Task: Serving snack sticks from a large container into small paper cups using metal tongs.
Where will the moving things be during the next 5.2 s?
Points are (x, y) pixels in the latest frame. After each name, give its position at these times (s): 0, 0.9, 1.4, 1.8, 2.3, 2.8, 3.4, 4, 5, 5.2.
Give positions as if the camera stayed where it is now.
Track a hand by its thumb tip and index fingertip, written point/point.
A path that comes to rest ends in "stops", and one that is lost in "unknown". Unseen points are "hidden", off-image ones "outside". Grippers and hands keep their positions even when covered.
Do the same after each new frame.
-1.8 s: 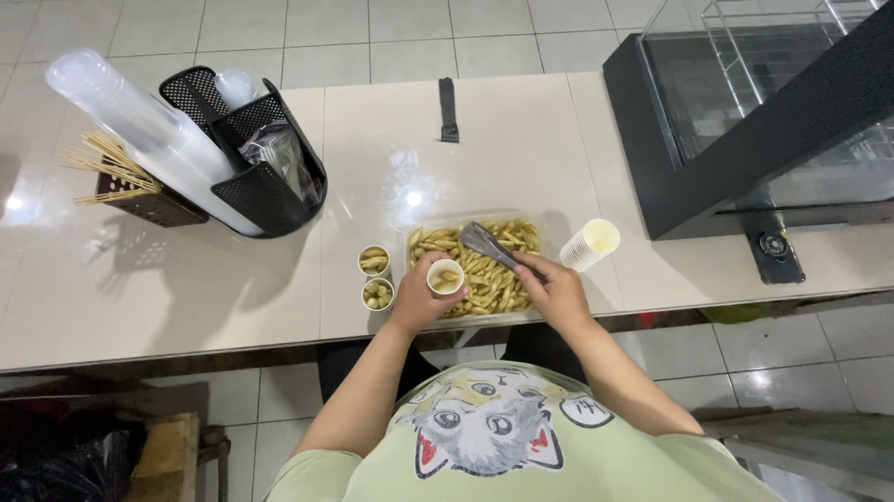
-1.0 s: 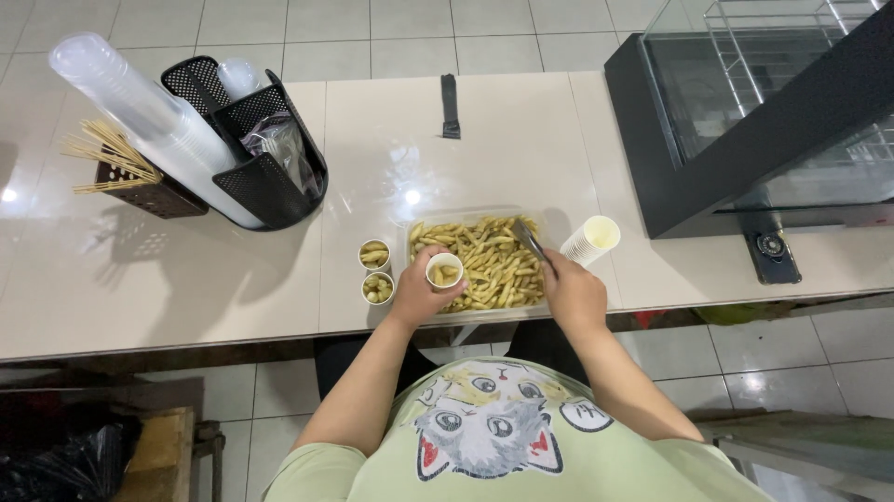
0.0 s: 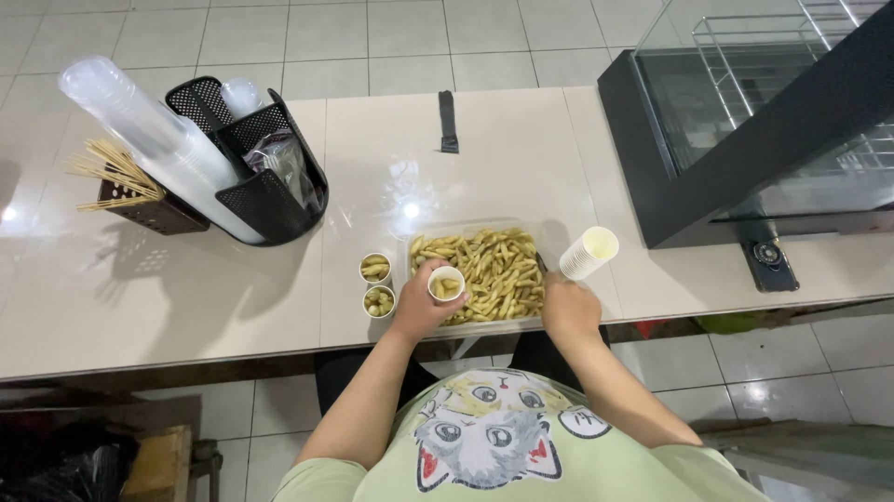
metal tongs: (542, 266) (518, 277) (490, 281) (539, 263) (503, 267) (484, 309) (488, 313) (484, 291) (522, 258) (499, 281)
right hand: (556, 290)/(554, 286) (528, 292)/(525, 280) (509, 300)/(503, 285) (547, 283)/(549, 277) (516, 289)/(513, 276) (507, 320)/(499, 307) (512, 322)/(505, 313) (501, 306)/(497, 293) (534, 278)/(535, 268) (510, 295)/(509, 285)

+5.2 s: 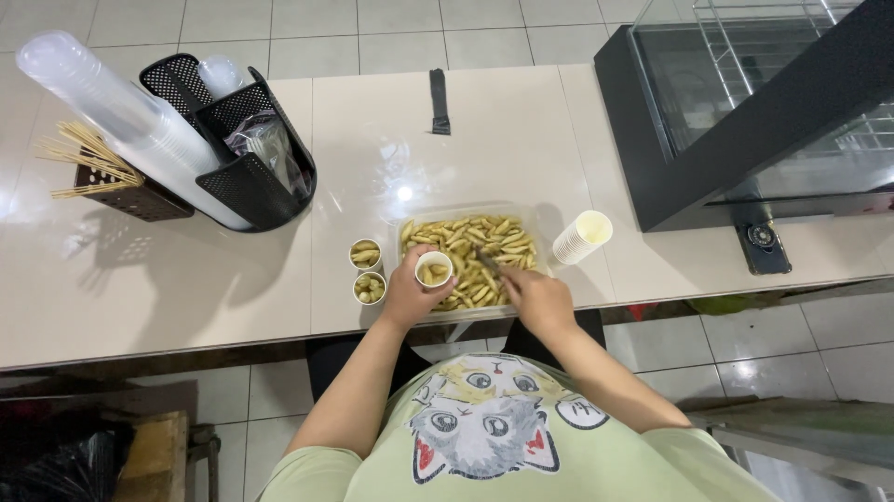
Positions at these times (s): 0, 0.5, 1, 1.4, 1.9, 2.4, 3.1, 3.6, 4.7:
metal tongs: (493, 266) (492, 267) (504, 265) (524, 243) (500, 254) (501, 243) (515, 239) (479, 272) (483, 274)
right hand: (505, 281)/(503, 270) (511, 282)/(508, 270) (520, 278)/(519, 268) (534, 261)/(544, 246) (508, 277)/(516, 253) (508, 265)/(513, 244) (525, 259)/(529, 243) (495, 292)/(496, 268) (497, 290)/(493, 273)

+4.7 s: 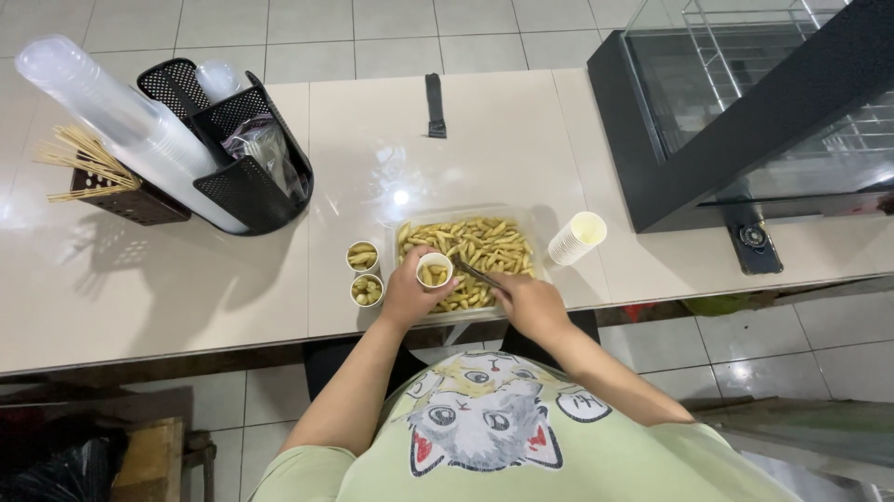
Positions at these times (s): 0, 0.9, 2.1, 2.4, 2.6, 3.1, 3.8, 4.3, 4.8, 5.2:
metal tongs: (481, 276) (512, 296) (506, 246) (533, 239) (518, 245) (481, 289) (461, 246) (513, 246) (526, 245) (489, 289)
right hand: (494, 292)/(490, 275) (526, 303)/(513, 292) (522, 270)/(521, 253) (544, 263)/(548, 245) (532, 268)/(532, 252) (499, 305)/(492, 288) (479, 271)/(470, 252) (528, 270)/(523, 255) (536, 271)/(538, 255) (500, 302)/(497, 288)

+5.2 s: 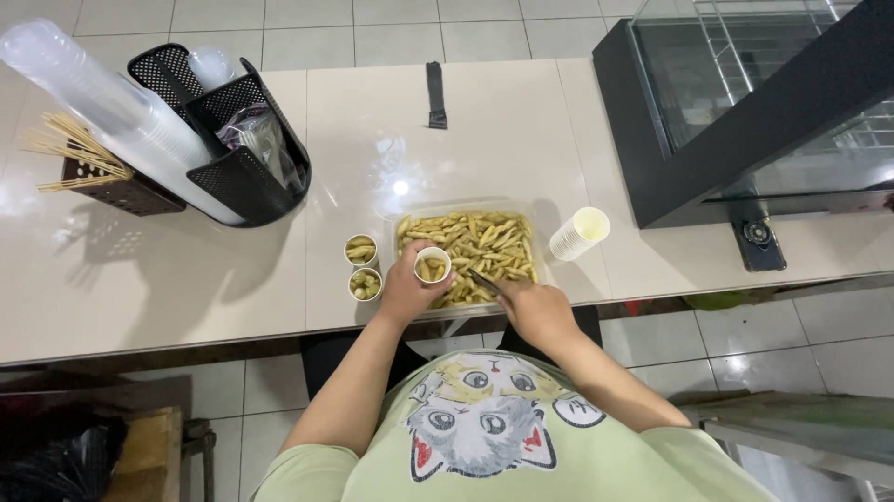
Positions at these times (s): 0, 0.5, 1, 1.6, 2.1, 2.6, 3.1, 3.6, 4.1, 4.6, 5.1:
metal tongs: (489, 286) (510, 240) (499, 242) (479, 264) (533, 238) (528, 258) (494, 264) (510, 296) (471, 291) (481, 269) (531, 232)
right hand: (500, 299)/(497, 285) (519, 265)/(525, 242) (509, 262)/(512, 246) (504, 284)/(497, 265) (542, 261)/(547, 243) (533, 272)/(538, 260) (509, 280)/(508, 263) (534, 305)/(524, 289) (494, 300)/(483, 287) (503, 287)/(496, 270) (541, 255)/(544, 238)

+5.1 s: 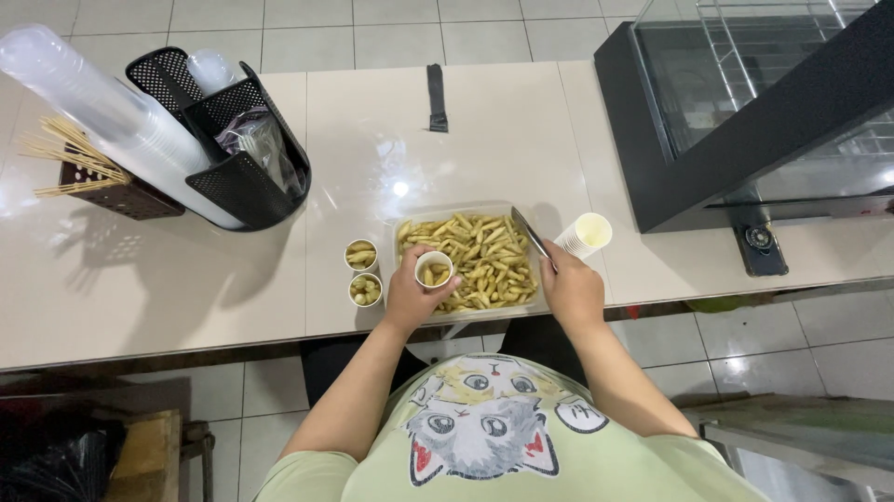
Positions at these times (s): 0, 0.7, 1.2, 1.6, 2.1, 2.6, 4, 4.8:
metal tongs: (532, 236) (489, 278) (464, 249) (513, 246) (517, 246) (508, 242) (492, 262) (517, 253)
right hand: (542, 259)/(544, 242) (508, 293)/(504, 280) (483, 278)/(475, 254) (524, 272)/(522, 257) (528, 273)/(526, 257) (522, 259)/(521, 246) (518, 280)/(509, 266) (526, 273)/(528, 254)

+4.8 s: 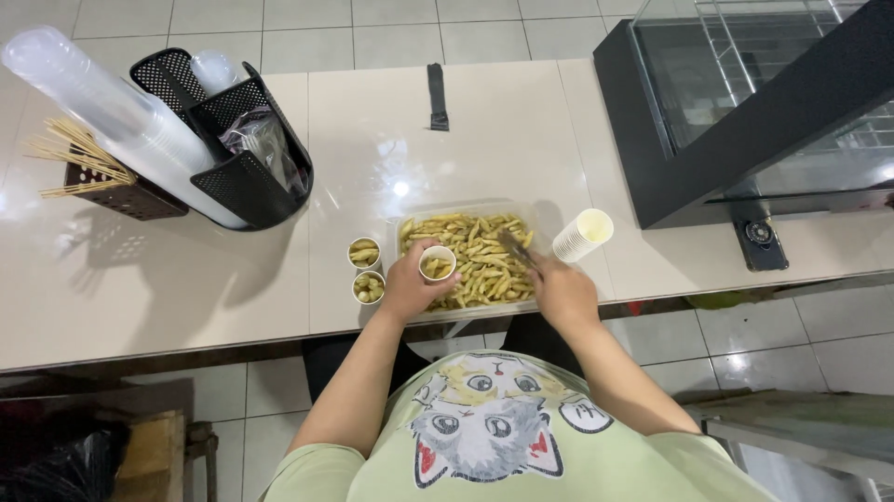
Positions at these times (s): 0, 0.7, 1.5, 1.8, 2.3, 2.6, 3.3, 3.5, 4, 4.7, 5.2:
metal tongs: (520, 252) (497, 298) (480, 277) (492, 262) (537, 235) (516, 260) (473, 249) (447, 251) (475, 246) (536, 237) (482, 261)
right hand: (529, 273)/(530, 253) (525, 304)/(518, 291) (499, 291)/(497, 279) (509, 278)/(512, 267) (546, 254)/(550, 240) (521, 274)/(522, 258) (491, 267)/(485, 250) (466, 272)/(454, 254) (493, 271)/(487, 251) (545, 262)/(546, 246) (506, 284)/(495, 265)

